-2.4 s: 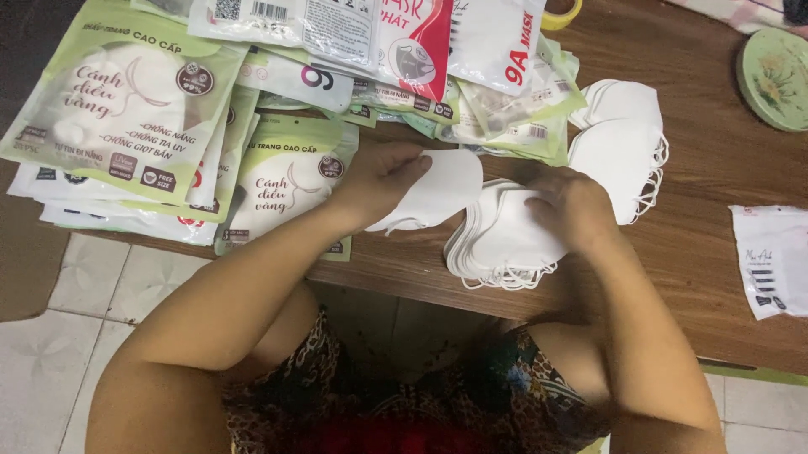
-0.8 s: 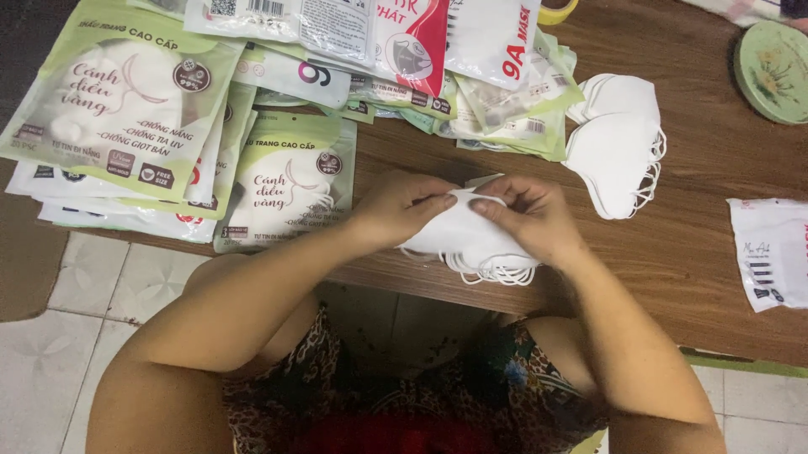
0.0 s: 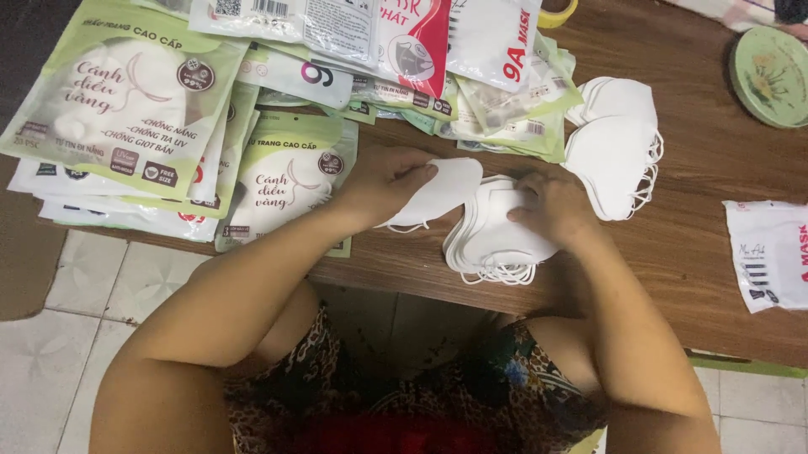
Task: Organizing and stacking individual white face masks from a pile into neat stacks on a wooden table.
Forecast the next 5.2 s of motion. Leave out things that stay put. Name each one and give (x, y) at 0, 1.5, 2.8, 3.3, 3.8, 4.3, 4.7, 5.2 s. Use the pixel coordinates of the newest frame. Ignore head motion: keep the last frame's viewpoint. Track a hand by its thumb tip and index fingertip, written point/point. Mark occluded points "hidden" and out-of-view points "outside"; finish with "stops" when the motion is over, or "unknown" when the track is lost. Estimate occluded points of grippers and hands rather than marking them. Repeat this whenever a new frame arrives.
stack of white face masks: (433, 192) (440, 198) (432, 201) (435, 206) (445, 212) (432, 188) (429, 186) (425, 184)
white face mask: (508, 227) (506, 222) (470, 223) (459, 214) (453, 214) hidden hidden hidden
left hand: (427, 169)/(432, 166) (433, 176)/(436, 168) (432, 170)/(437, 169) (436, 172)/(443, 175) (440, 172)/(446, 180) (422, 161)/(425, 154) stops
right hand: (516, 216)/(523, 191) (503, 193)/(505, 184) (504, 195)/(506, 184) (495, 182)/(501, 177) (486, 181)/(492, 177) (502, 215)/(513, 184) (501, 217)/(518, 183) (517, 201)/(521, 193)

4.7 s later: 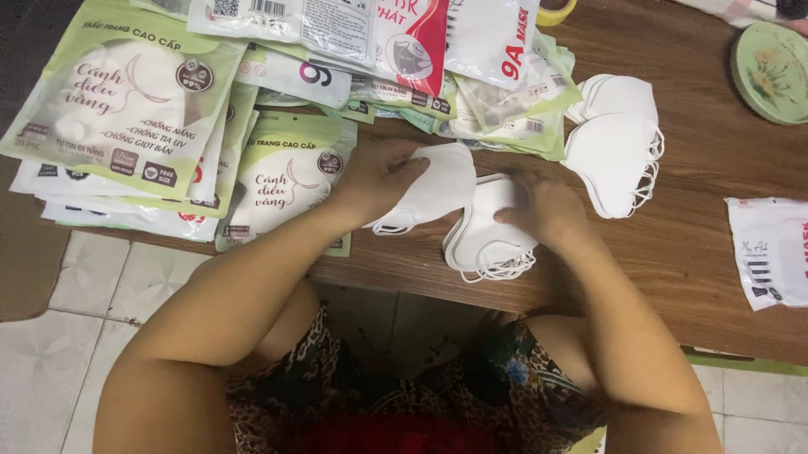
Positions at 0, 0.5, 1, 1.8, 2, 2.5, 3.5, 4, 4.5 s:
stack of white face masks: (429, 185) (425, 183) (424, 204) (443, 217) (438, 210) (428, 182) (424, 171) (423, 202) (438, 213)
white face mask: (495, 224) (496, 221) (465, 212) (453, 220) (445, 213) hidden hidden hidden hidden
white face mask: hidden hidden hidden hidden hidden (494, 222) (505, 203) (460, 214) (448, 220)
left hand: (422, 161)/(424, 151) (419, 162)/(423, 156) (435, 175)/(436, 172) (449, 185)/(443, 179) (442, 179)/(440, 174) (419, 155)/(424, 147) (415, 150)/(420, 141) (437, 175)/(439, 168) (445, 187)/(445, 178)
right hand: (501, 216)/(518, 182) (517, 200)/(521, 191) (488, 189)/(497, 184) (472, 195)/(481, 188) (477, 195)/(485, 185) (498, 215)/(512, 176) (527, 191)/(537, 179) (481, 199)/(491, 193) (467, 202)/(476, 194)

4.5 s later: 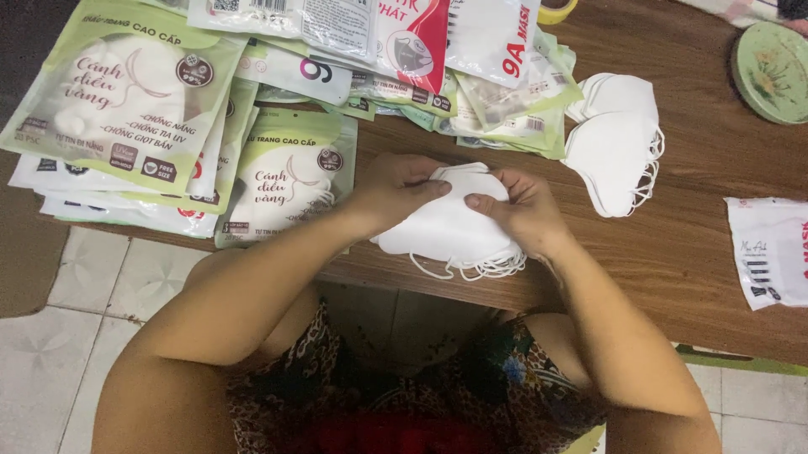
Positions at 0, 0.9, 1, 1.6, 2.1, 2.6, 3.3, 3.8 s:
stack of white face masks: (439, 213) (419, 170) (419, 171) (429, 202) (432, 207) (443, 214) (419, 194) (465, 242)
white face mask: hidden (493, 221) (495, 217) (456, 212) (441, 209) hidden hidden hidden
white face mask: hidden hidden hidden hidden hidden hidden (498, 244) (542, 245)
left hand: (446, 186)/(446, 177) (411, 143)/(414, 133) (413, 141)/(415, 133) (438, 176)/(440, 166) (443, 179)/(445, 168) (439, 198)/(458, 189) (408, 180)/(423, 170) (456, 226)/(466, 214)
right hand: (469, 202)/(477, 193) (509, 198)/(514, 182) (508, 190)/(511, 180) (487, 183)/(494, 178) (465, 191)/(481, 170) (469, 196)/(477, 192) (498, 251)/(524, 207) (548, 246)/(564, 197)

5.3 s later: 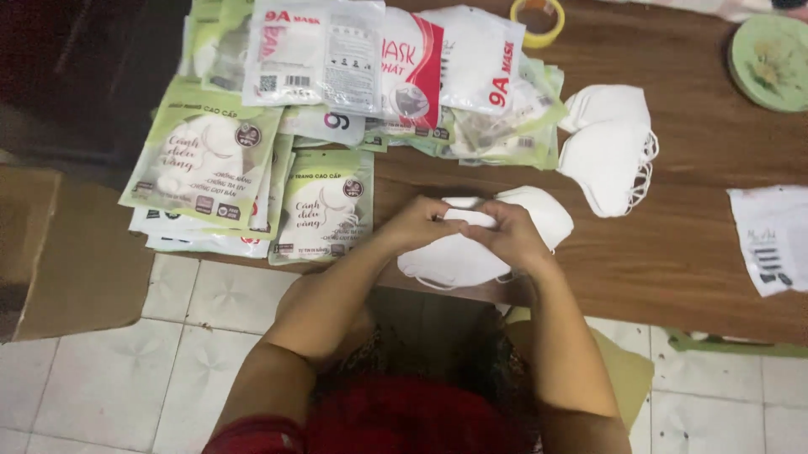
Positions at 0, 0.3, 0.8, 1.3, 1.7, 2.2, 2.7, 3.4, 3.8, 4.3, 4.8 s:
stack of white face masks: (449, 248) (448, 226) (428, 218) (434, 214) (436, 214) (435, 215) (442, 231) (436, 207) (432, 206) (430, 207) (444, 225)
white face mask: hidden hidden (496, 237) (496, 237) (497, 238) (501, 248) (456, 239) hidden hidden hidden hidden
white face mask: hidden hidden hidden hidden hidden hidden hidden (497, 241) (497, 242) (504, 231) (457, 229)
left hand: (462, 227)/(459, 231) (453, 205)/(449, 212) (427, 195)/(426, 199) (426, 180)/(418, 179) (425, 190)/(430, 197) (422, 192)/(428, 192) (437, 211)/(445, 214) (417, 184)/(424, 186) (416, 185)/(422, 187) (415, 186)/(421, 185) (430, 203)/(434, 205)
right hand: (465, 234)/(471, 227) (502, 200)/(507, 192) (495, 230)/(516, 202) (506, 225)/(516, 207) (509, 228)/(513, 201) (510, 242)/(522, 229) (465, 233)/(479, 225) (505, 229)/(519, 204) (509, 234)/(518, 217) (543, 209)/(543, 208) (487, 207)/(489, 204)

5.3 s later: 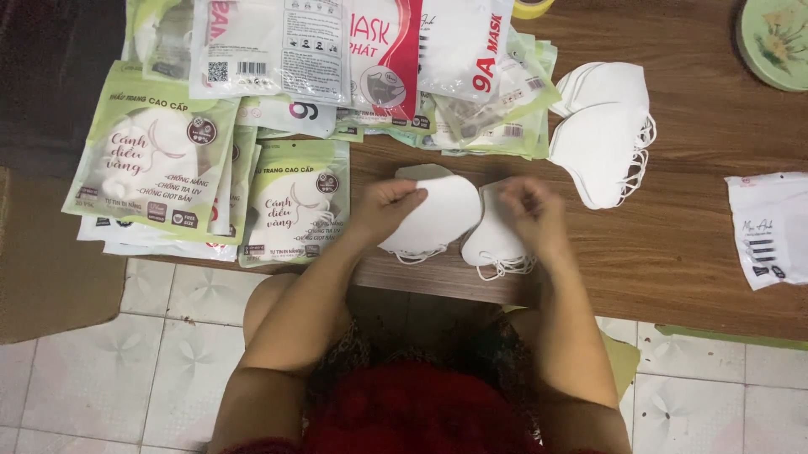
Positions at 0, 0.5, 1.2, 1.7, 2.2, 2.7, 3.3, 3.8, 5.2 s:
stack of white face masks: (433, 214) (425, 206) (425, 216) (440, 230) (427, 210) stops
white face mask: (499, 228) (499, 223) (459, 237) (449, 234) hidden hidden hidden hidden hidden
white face mask: hidden hidden hidden hidden (501, 223) (495, 233) (495, 232) (476, 247) hidden
left hand: (419, 194)/(424, 193) (405, 180)/(411, 182) (421, 199)/(427, 199) (431, 210)/(433, 207) (412, 189)/(417, 187) (412, 192)/(414, 184) (414, 197)/(430, 188) (426, 191)/(430, 190) (417, 178)/(419, 180)
right hand: (502, 198)/(504, 194) (510, 215)/(523, 188) (482, 214)/(488, 211) (467, 215)/(473, 212) (503, 218)/(524, 186) (518, 206)/(526, 192) (517, 213)/(524, 203) (495, 210)/(500, 207) (524, 196)/(534, 187)

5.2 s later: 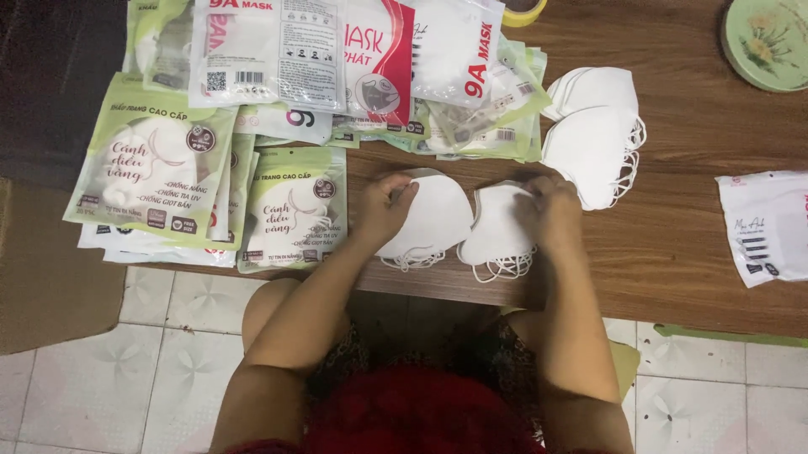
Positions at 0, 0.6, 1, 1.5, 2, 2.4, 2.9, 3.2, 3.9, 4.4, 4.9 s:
stack of white face masks: (427, 217) (426, 208) (434, 225) (446, 234) (433, 219) (428, 218) (427, 221) (429, 228) (426, 214) (422, 216) (420, 216)
white face mask: (500, 224) (524, 248) (460, 237) (452, 238) hidden hidden hidden hidden hidden hidden hidden
white face mask: hidden hidden hidden hidden (501, 223) (498, 225) (488, 243) (451, 233) hidden hidden hidden
left hand: (413, 183)/(415, 185) (397, 180)/(407, 178) (428, 204)/(435, 203) (432, 209)/(441, 207) (413, 192)/(418, 190) (413, 189)/(418, 188) (419, 193)/(423, 191) (424, 202)/(430, 200) (409, 189)/(414, 185) stops
right hand: (518, 200)/(528, 192) (553, 203)/(559, 197) (490, 208)/(494, 204) (476, 209)/(480, 205) (505, 218)/(527, 188) (515, 203)/(527, 198) (512, 207)/(518, 200) (480, 203)/(487, 198) (517, 201)/(524, 188) (519, 213)/(531, 194) (519, 212)/(527, 201)

